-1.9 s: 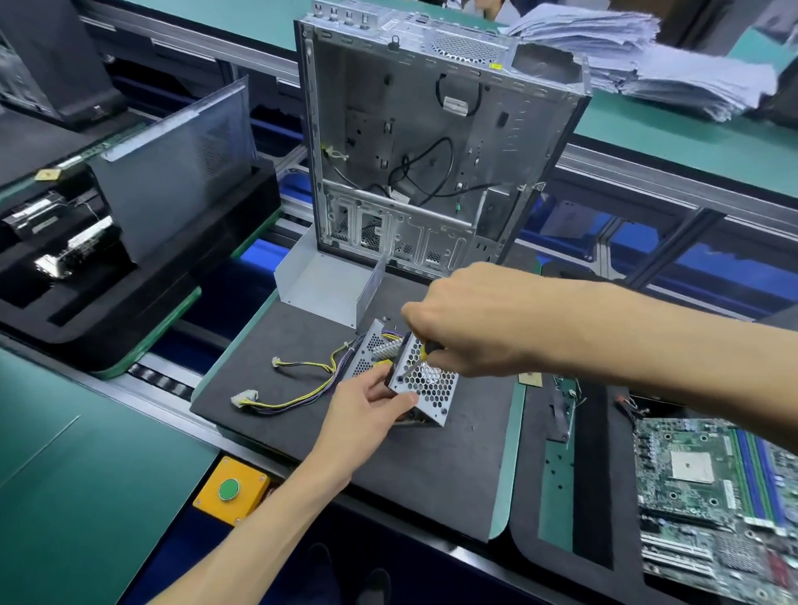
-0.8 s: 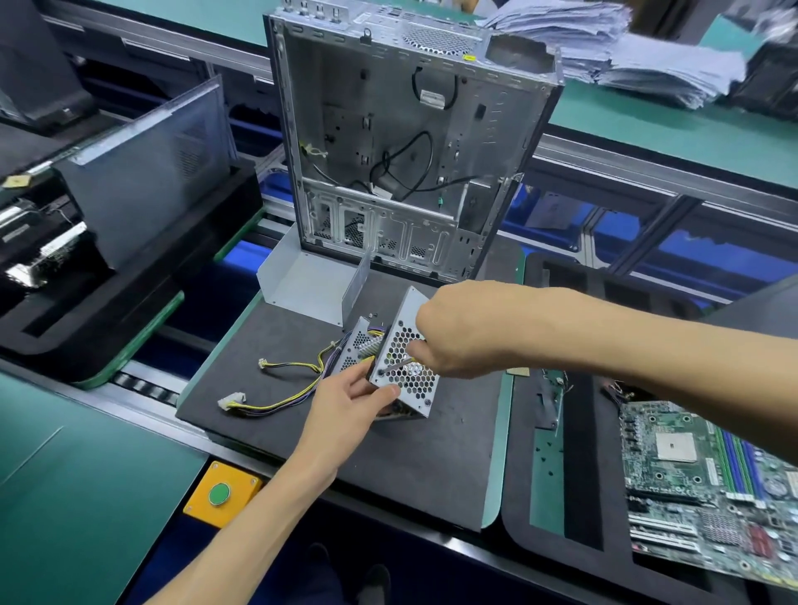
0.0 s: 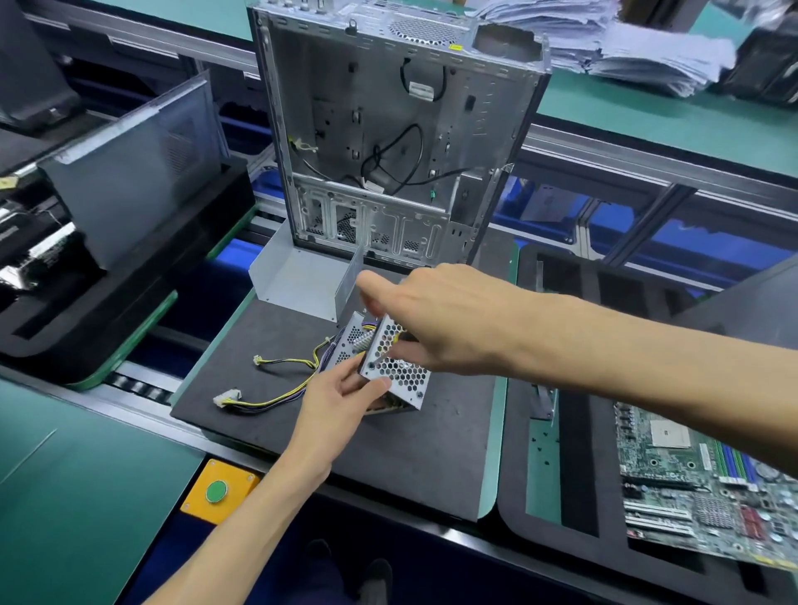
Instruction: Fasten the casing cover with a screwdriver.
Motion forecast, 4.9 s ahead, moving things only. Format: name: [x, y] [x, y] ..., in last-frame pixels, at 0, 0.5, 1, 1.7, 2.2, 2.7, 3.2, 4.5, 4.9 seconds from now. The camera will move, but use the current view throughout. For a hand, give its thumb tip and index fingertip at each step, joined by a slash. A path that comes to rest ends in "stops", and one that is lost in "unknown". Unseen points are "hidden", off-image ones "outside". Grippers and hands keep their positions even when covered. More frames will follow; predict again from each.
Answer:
power supply unit with fan grille and cables: [383, 362] [375, 361] [377, 364] [374, 362] [374, 358] stops
yellow and black screwdriver: [397, 337] [379, 318] [360, 298] [354, 295] [355, 315] [353, 308] [350, 308] [351, 314] [348, 324]
left hand: [388, 381]/[391, 356] [368, 374]/[369, 355] [365, 373]/[356, 351] [360, 372]/[356, 353] [360, 373]/[364, 357] [361, 370]/[363, 360] [355, 371]/[362, 357] stops
right hand: [392, 330]/[379, 297] [378, 310]/[375, 286] [353, 295]/[339, 260] [342, 293]/[327, 261] [338, 281]/[338, 282] [322, 305]/[322, 275] [337, 305]/[338, 299] [336, 313]/[321, 295] [345, 308]/[351, 301]

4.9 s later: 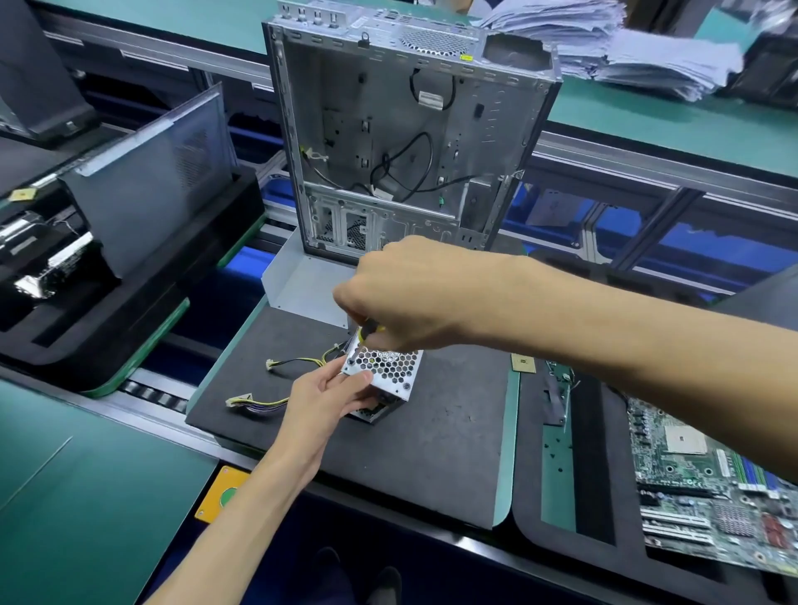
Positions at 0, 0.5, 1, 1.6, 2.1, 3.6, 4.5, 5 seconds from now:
power supply unit with fan grille and cables: [382, 367] [374, 368] [368, 355] [362, 351] [366, 351] [391, 352] stops
yellow and black screwdriver: [365, 331] [354, 335] [363, 343] [351, 340] [358, 344] [407, 357] [410, 361] [415, 367]
left hand: [368, 376]/[374, 364] [364, 375]/[369, 361] [372, 373]/[370, 351] [369, 371]/[363, 347] [372, 372]/[376, 353] [401, 385]/[401, 370] [394, 383]/[398, 368] [406, 388]/[406, 369]
right hand: [362, 315]/[368, 308] [362, 317]/[366, 314] [367, 335]/[373, 315] [373, 326]/[369, 323] [370, 338]/[380, 335] [401, 347]/[421, 334] [420, 357]/[426, 385] [443, 372]/[454, 375]

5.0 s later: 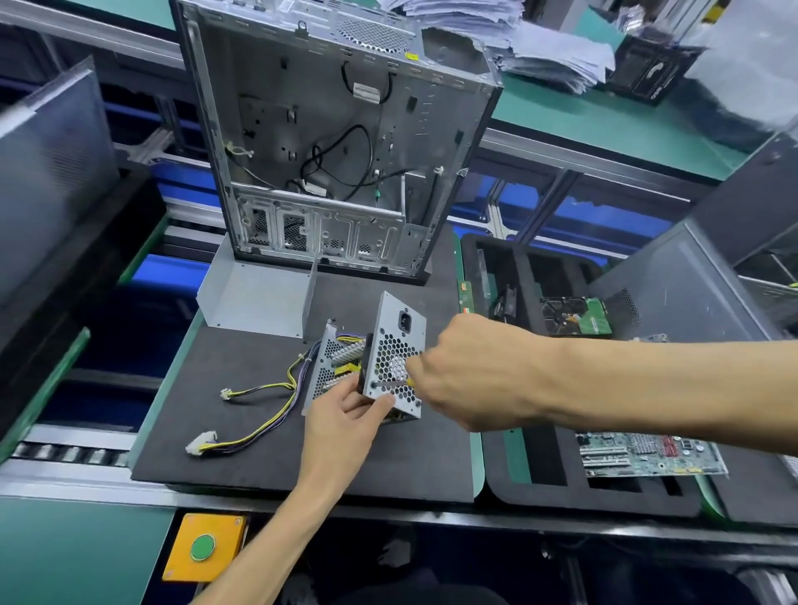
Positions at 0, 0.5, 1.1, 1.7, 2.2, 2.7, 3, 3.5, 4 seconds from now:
power supply unit with fan grille and cables: [374, 359] [374, 360] [374, 360] [352, 356] stops
yellow and black screwdriver: [409, 380] [418, 375] [412, 373] [412, 348] [412, 356] [402, 367] [399, 372] [392, 378] [396, 370]
left hand: [391, 397]/[389, 378] [389, 396]/[386, 375] [382, 396]/[381, 377] [343, 383]/[345, 372] [340, 384]/[347, 378] stops
right hand: [437, 381]/[448, 383] [427, 379]/[453, 386] [407, 368]/[454, 381] [412, 343]/[409, 340] [412, 353]/[408, 351] [409, 351]/[414, 351] [413, 347]/[421, 349] [397, 342]/[426, 347] [398, 354]/[423, 347]

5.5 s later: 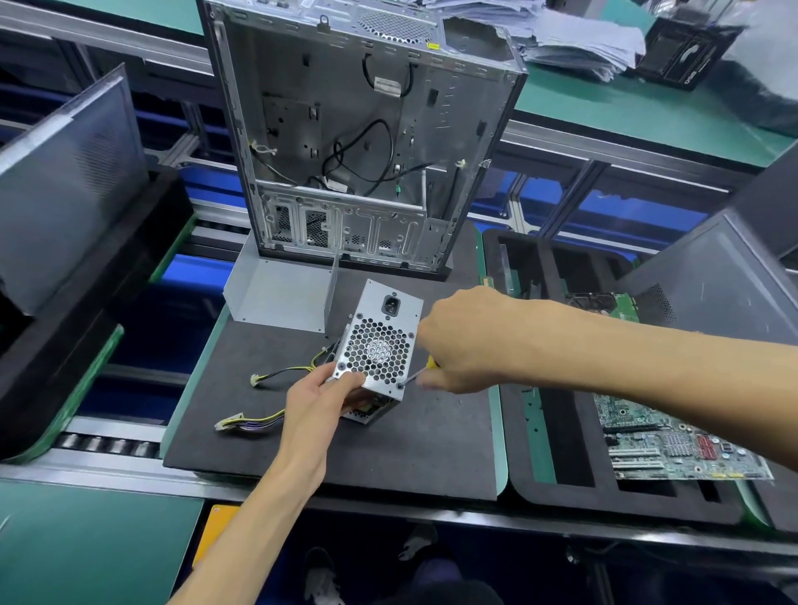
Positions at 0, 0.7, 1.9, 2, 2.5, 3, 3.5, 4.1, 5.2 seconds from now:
power supply unit with fan grille and cables: [375, 351] [375, 351] [376, 352] [376, 350] [380, 351] [382, 352] [405, 366] [427, 375] [420, 380]
yellow and black screwdriver: [430, 363] [420, 372] [420, 373] [426, 365] [435, 369] [447, 297] [483, 324] [499, 349] [498, 352]
left hand: [362, 379]/[370, 371] [364, 378]/[371, 370] [364, 378]/[371, 369] [366, 377]/[371, 371] [370, 376]/[372, 365] [373, 378]/[373, 364] [451, 410]/[439, 394] [467, 407]/[462, 343] [443, 341]/[449, 334]
right hand: [420, 365]/[442, 349] [440, 361]/[466, 382] [431, 349]/[457, 355] [434, 349]/[450, 348] [444, 356]/[471, 362] [437, 313]/[484, 329] [433, 344]/[467, 351] [460, 368]/[475, 362] [461, 360]/[470, 363]

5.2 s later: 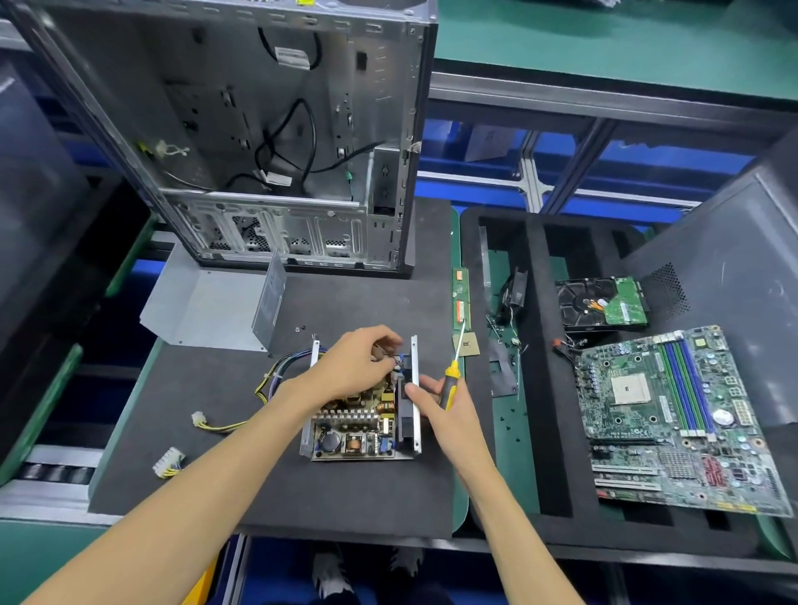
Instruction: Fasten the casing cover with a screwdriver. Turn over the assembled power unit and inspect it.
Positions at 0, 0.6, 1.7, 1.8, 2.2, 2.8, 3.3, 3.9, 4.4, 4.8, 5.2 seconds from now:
power supply unit with fan grille and cables: [363, 407] [365, 409] [364, 404] [363, 403] [363, 405] [360, 406] [360, 409] [361, 408] [355, 434] stops
yellow and black screwdriver: [453, 371] [451, 369] [444, 348] [444, 348] [442, 350] [415, 309] [370, 300] [366, 307] stops
grey U-shaped metal casing cover: [216, 306] [216, 306] [216, 306] [216, 306] [216, 306] [216, 306] [216, 306] [216, 306] [216, 306] [216, 308] [229, 265]
left hand: [392, 358]/[402, 347] [400, 349]/[395, 331] [291, 370]/[307, 357] [298, 371]/[313, 356] [316, 391]/[321, 355] [324, 377]/[320, 364] [317, 357]/[308, 370] [315, 354]/[310, 366] [183, 335]/[168, 337] [121, 339]/[153, 347] [83, 320]/[112, 307]
right hand: [407, 384]/[422, 383] [407, 384]/[421, 378] [406, 357]/[415, 353] [406, 356]/[415, 354] [413, 351]/[416, 363] [421, 317]/[417, 333] [378, 304]/[374, 299] [375, 288]/[372, 298] [257, 280]/[285, 314] [260, 300]/[268, 310] [242, 310]/[241, 312]

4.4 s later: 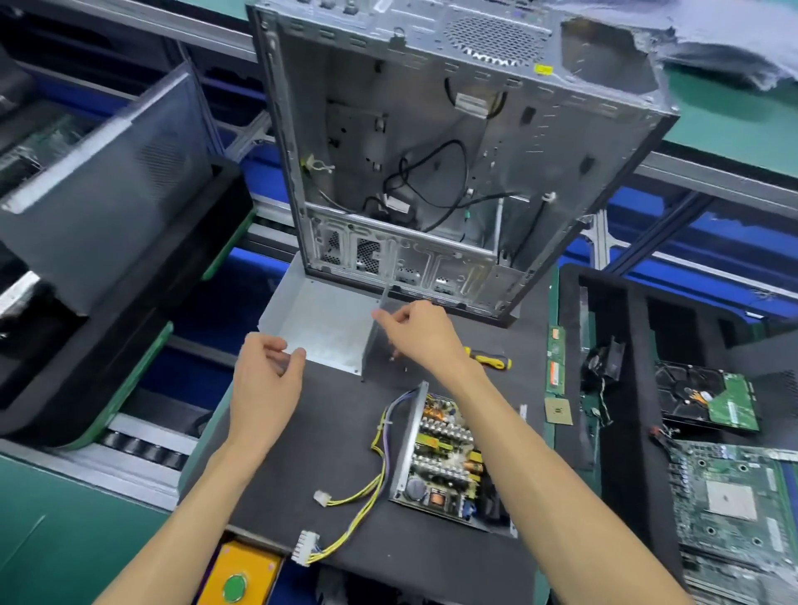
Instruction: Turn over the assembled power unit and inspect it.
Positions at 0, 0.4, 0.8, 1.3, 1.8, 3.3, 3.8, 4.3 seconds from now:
grey U-shaped metal casing cover: [324, 321] [321, 322] [352, 287] [417, 353] [535, 397] [457, 427] [457, 419] [452, 427]
left hand: [299, 349]/[284, 348] [238, 339]/[262, 351] [220, 319]/[243, 310] [357, 320]/[379, 326] [501, 398]/[531, 443] [433, 384]/[430, 408] [440, 371]/[437, 394] [423, 406]/[422, 410]
right hand: [377, 308]/[395, 346] [372, 327]/[381, 339] [366, 339]/[365, 341] [439, 415]/[428, 416] [554, 380]/[549, 384] [557, 373]/[514, 392] [549, 371]/[501, 379] [535, 378]/[508, 363]

